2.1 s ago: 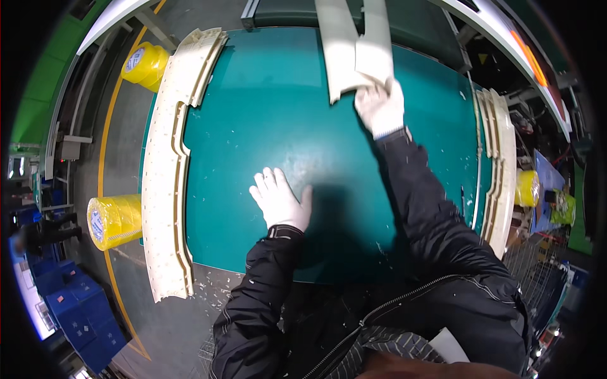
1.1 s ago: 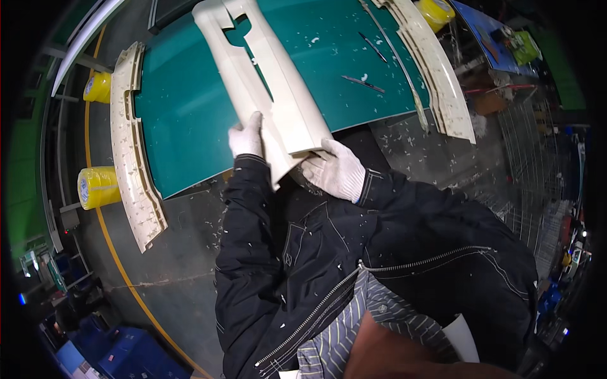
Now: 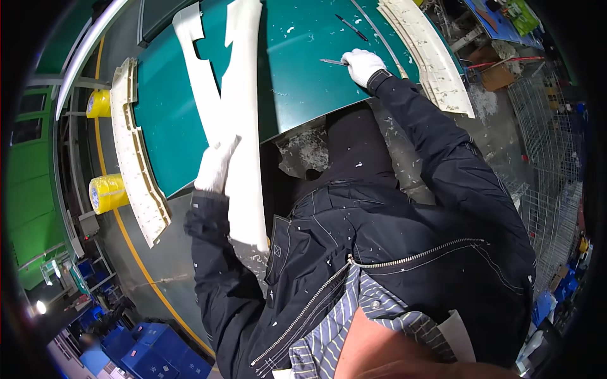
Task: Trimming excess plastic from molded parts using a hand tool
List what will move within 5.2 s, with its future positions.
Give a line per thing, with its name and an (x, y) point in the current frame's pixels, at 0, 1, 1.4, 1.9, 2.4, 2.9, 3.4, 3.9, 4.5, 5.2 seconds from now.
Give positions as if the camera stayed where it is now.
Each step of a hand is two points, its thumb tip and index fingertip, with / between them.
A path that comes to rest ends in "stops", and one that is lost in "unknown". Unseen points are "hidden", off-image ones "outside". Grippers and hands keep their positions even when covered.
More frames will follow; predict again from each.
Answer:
long cream molded plastic panel: (242, 109) (281, 123) (277, 125) (283, 120) (283, 118) (275, 124) (282, 106) (296, 75) (314, 65) (324, 82)
metal trimming knife: (338, 63) (303, 16) (293, 18) (303, 24) (302, 37) (295, 54) (300, 81) (321, 112) (346, 137) (373, 164)
left hand: (236, 140)/(237, 140) (263, 197)/(275, 196) (262, 199)/(276, 196) (266, 194)/(283, 193) (266, 185)/(283, 183) (261, 137)/(275, 138) (272, 91)/(281, 98) (292, 62)/(296, 67) (312, 36)/(309, 42) (322, 51)/(321, 57)
right hand: (350, 63)/(347, 61) (310, 19)/(305, 15) (293, 18)/(289, 17) (303, 25)/(300, 21) (305, 43)/(301, 39) (300, 60)/(296, 56) (305, 89)/(298, 84) (331, 121)/(322, 111) (426, 171)/(424, 161) (382, 172)/(372, 163)

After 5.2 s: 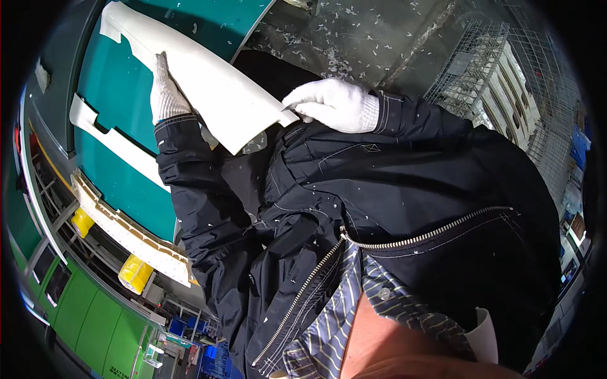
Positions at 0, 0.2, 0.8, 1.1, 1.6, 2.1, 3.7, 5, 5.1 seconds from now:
long cream molded plastic panel: (193, 68) (195, 71) (186, 83) (187, 82) (172, 127) (197, 118) (201, 122) (208, 128) (207, 130)
metal trimming knife: (287, 107) (270, 99) (186, 52) (180, 10) (349, 54) (221, 90) (285, 66) (266, 132) (259, 128)
left hand: (161, 53)/(174, 51) (164, 61)/(178, 58) (162, 78)/(181, 71) (150, 90)/(176, 73) (129, 142)/(149, 90) (175, 127)/(186, 117) (186, 135)/(188, 129) (187, 132)/(194, 124) (188, 132)/(195, 125)
right hand: (300, 109)/(284, 108) (280, 99)/(268, 99) (190, 52)/(188, 49) (179, 17)/(179, 17) (350, 55)/(348, 43) (228, 87)/(224, 93) (292, 66)/(284, 63) (283, 125)/(261, 129) (276, 121)/(255, 125)

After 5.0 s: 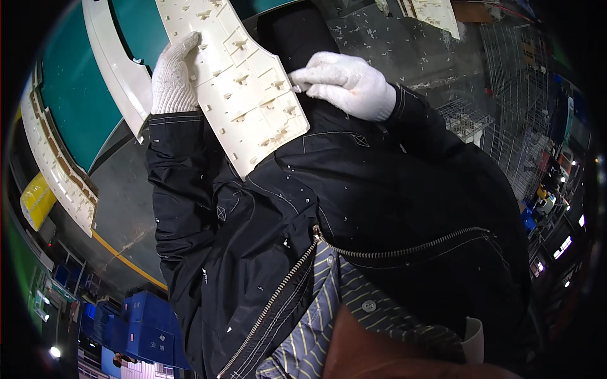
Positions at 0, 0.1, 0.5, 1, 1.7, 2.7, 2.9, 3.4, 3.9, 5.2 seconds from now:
long cream molded plastic panel: (216, 47) (214, 48) (215, 45) (207, 28) (188, 37) (194, 46) (187, 37) (160, 51) (187, 108) (198, 97)
metal trimming knife: (294, 87) (290, 79) (282, 64) (291, 8) outside (214, 18) (222, 48) outside (198, 121) (216, 94)
left hand: (194, 36)/(203, 35) (195, 36)/(204, 35) (194, 38)/(202, 36) (195, 25)/(194, 22) (175, 48)/(171, 41) (187, 57)/(186, 49) (169, 45)/(173, 40) (156, 79)/(157, 69) (181, 135)/(190, 132) (195, 145)/(200, 153)
right hand: (315, 92)/(293, 82) (311, 84)/(289, 74) (302, 71)/(280, 63) (298, 13)/(282, 9) outside (224, 22)/(213, 21) (224, 51)/(224, 53) outside (213, 126)/(216, 122) (231, 92)/(215, 85)

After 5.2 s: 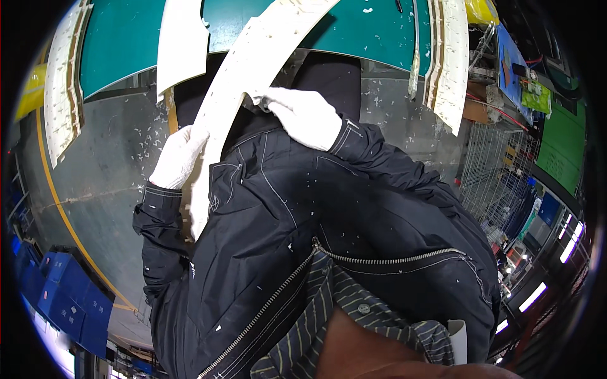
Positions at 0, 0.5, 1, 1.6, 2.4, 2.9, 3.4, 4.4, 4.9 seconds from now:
long cream molded plastic panel: (230, 90) (229, 94) (233, 95) (226, 107) (128, 38) hidden hidden hidden hidden
long cream molded plastic panel: (182, 24) (182, 24) (182, 24) (182, 24) (182, 24) (182, 24) (182, 24) (226, 4) (200, 4)
metal trimming knife: (260, 98) (257, 100) (257, 113) (291, 56) (329, 7) (320, 15) (317, 17) (303, 11) outside
left hand: (205, 132)/(205, 142) (207, 133)/(206, 144) (210, 131)/(210, 142) (224, 100)/(217, 109) (126, 148)/(131, 150) (40, 104)/(44, 109) (40, 105)/(37, 111) (180, 64)/(164, 74) (180, 68)/(171, 80)
right hand: (274, 103)/(262, 89) (275, 105)/(260, 92) (280, 118)/(260, 113) (299, 49)/(302, 55) (314, 9)/(322, 13) (308, 17)/(319, 24) (305, 19)/(317, 26) (312, 15)/(314, 15) (325, 6)/(315, 6)

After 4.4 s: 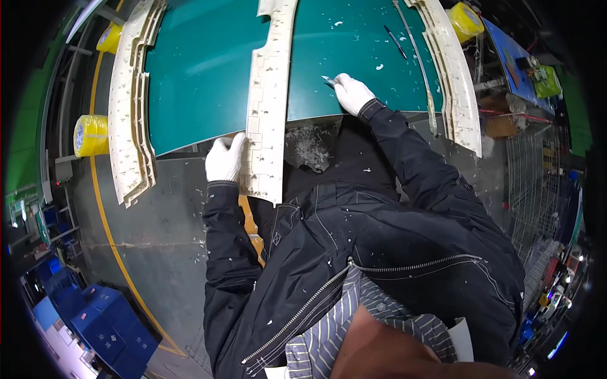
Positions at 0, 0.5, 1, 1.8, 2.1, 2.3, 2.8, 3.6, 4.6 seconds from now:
long cream molded plastic panel: (270, 85) (251, 87) (295, 115) (297, 123) (295, 124) (293, 125) (291, 127) (293, 127) (293, 139)
metal trimming knife: (329, 81) (340, 65) (335, 30) (326, 41) (319, 56) (315, 72) (302, 102) (293, 138) (306, 148)
left hand: (243, 135)/(229, 142) (244, 138)/(237, 148) (270, 233)/(270, 237) (277, 231)/(276, 229) (276, 226)/(278, 224) (277, 220)/(278, 218) (278, 215)/(279, 215) (278, 212)/(278, 214) (288, 158)/(292, 157)
right hand: (337, 83)/(339, 82) (344, 74)/(337, 75) (336, 38)/(327, 40) (329, 51)/(325, 57) (323, 67)/(318, 74) (317, 84)/(313, 87) (306, 121)/(303, 118) (302, 158)/(300, 155) (314, 164)/(307, 160)

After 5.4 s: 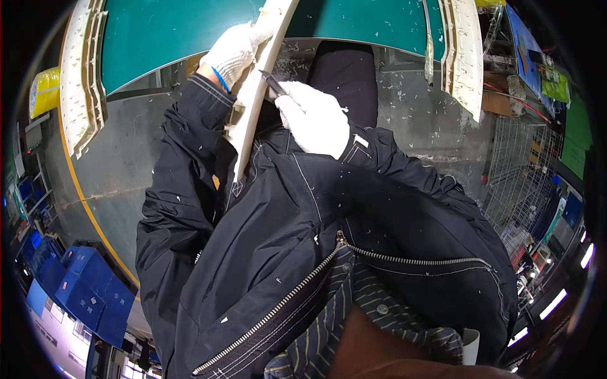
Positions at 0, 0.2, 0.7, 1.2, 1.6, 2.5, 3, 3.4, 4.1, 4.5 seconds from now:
long cream molded plastic panel: (269, 43) (280, 33) (279, 28) (276, 22) (275, 25) (262, 40) (331, 33) (338, 29) (349, 27) (345, 30)
metal trimming knife: (273, 83) (283, 78) (268, 109) hidden hidden (303, 79) (300, 97) (294, 106) (303, 104) (343, 76)
left hand: (267, 33)/(271, 33) (279, 25)/(280, 31) (281, 9)/(282, 10) outside/(276, 1) outside/(276, 4) outside outside outside outside outside
right hand: (283, 96)/(275, 90) (285, 99)/(278, 90) (277, 123)/(266, 112) (272, 158)/(260, 146) (275, 149)/(264, 144) (305, 101)/(296, 92) (301, 109)/(295, 92) (307, 116)/(294, 100) (319, 113)/(303, 99) (336, 96)/(334, 86)

